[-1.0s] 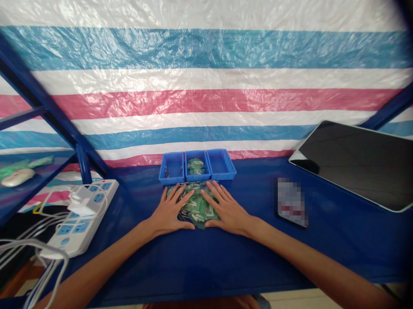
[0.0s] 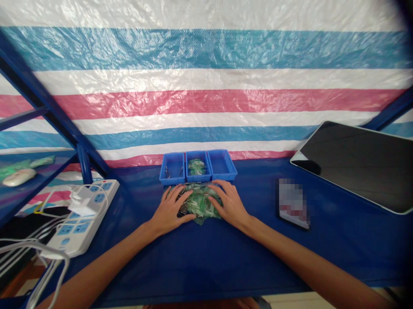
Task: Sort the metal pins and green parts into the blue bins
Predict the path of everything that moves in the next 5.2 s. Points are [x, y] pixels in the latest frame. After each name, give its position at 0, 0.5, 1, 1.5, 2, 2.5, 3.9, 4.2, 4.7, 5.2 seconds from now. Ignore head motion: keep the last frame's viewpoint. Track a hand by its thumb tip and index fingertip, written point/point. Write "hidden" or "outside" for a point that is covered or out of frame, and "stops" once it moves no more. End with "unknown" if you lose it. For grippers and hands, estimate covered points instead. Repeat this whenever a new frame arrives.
small clear plastic bag: hidden [202, 180] [197, 181] [195, 187] [195, 187] [193, 187] [199, 175] [217, 165] stops
small clear plastic bag: hidden hidden hidden hidden hidden hidden hidden hidden [209, 183] [195, 179]
left hand: [194, 216]/[193, 192] [180, 180]/[182, 178] [192, 185]/[193, 182] [191, 188]/[192, 188] [192, 189]/[192, 189] [188, 190]/[189, 189] [183, 184]/[186, 181] [183, 184]/[186, 183] [183, 184]/[186, 183] [188, 186]/[189, 179]
right hand: [212, 198]/[208, 188] [203, 181]/[203, 183] [205, 182]/[202, 182] [198, 190]/[198, 191] [198, 192]/[195, 191] [198, 193]/[195, 193] [204, 175]/[204, 178] [219, 162]/[218, 160] [213, 185]/[211, 183] [203, 177]/[203, 178]

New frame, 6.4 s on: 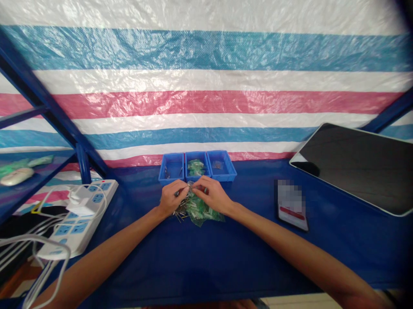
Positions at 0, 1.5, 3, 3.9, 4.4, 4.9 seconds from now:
small clear plastic bag: [191, 186] [192, 181] [192, 182] [193, 183] [190, 187] [217, 165]
left hand: [187, 189]/[189, 191] [188, 188]/[186, 184] [187, 187]/[188, 189] [188, 190]/[188, 189] [184, 189]/[186, 188] [182, 186]/[184, 182]
right hand: [194, 191]/[193, 191] [195, 185]/[198, 190] [198, 184]/[197, 186] [197, 185]/[198, 185] [195, 188]/[195, 191] [217, 165]/[219, 158]

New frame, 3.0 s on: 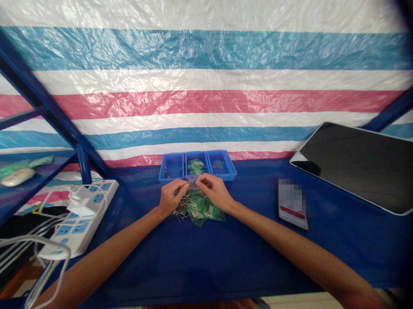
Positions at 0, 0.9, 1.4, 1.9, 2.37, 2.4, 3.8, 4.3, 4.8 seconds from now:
small clear plastic bag: [192, 182] [193, 183] [190, 187] [216, 164] stops
metal pin: hidden hidden hidden hidden hidden hidden [192, 196] [195, 184] [193, 184]
left hand: [187, 187]/[188, 189] [187, 190]/[188, 189] [184, 189]/[186, 188] [182, 186]/[184, 182] [182, 184]/[184, 182] [182, 184]/[184, 182] [182, 185]/[186, 184] [189, 187]/[191, 183] [188, 186]/[190, 185]
right hand: [198, 183]/[197, 186] [197, 185]/[197, 184] [194, 188]/[195, 191] [217, 164]/[219, 157] [204, 190]/[203, 189] [203, 192]/[203, 190] [194, 198]/[195, 199] [201, 185]/[199, 186] [199, 186]/[198, 187]

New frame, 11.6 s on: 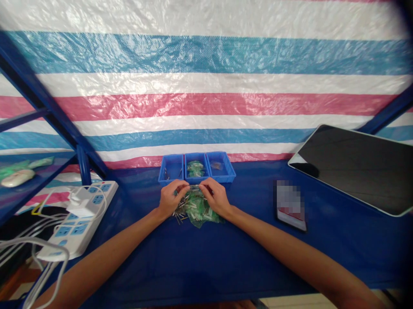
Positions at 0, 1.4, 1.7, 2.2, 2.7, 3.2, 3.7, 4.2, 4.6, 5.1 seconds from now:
metal pin: [194, 185] [194, 184] [194, 184] [194, 185] [194, 185] [193, 186] [194, 188] [179, 175] [178, 173] hidden
left hand: [188, 188]/[188, 187] [187, 188]/[188, 184] [188, 188]/[188, 186] [188, 188]/[188, 187] [188, 189]/[188, 185] [187, 187]/[188, 187] [189, 190]/[188, 190] [175, 180]/[173, 178] [174, 177]/[174, 174] [177, 181]/[180, 179]
right hand: [203, 187]/[200, 189] [203, 188]/[201, 190] [202, 187]/[199, 190] [201, 187]/[199, 191] [201, 187]/[199, 192] [199, 190]/[196, 187] [200, 190]/[197, 192] [199, 190]/[195, 192] [198, 191]/[194, 190] [194, 195]/[189, 193]

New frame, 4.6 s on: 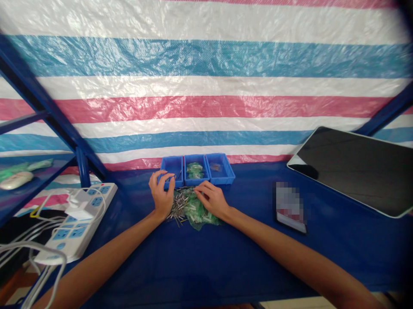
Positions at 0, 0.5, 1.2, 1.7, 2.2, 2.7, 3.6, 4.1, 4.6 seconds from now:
metal pin: hidden [190, 193] [193, 187] [193, 186] [193, 189] [192, 188] [192, 186] stops
left hand: [173, 180]/[173, 176] [176, 183]/[179, 181] [186, 187]/[188, 184] [188, 189]/[189, 187] [187, 190]/[188, 188] [187, 189]/[188, 188] [186, 189]/[187, 186] [184, 189]/[186, 188] [184, 188]/[189, 183]

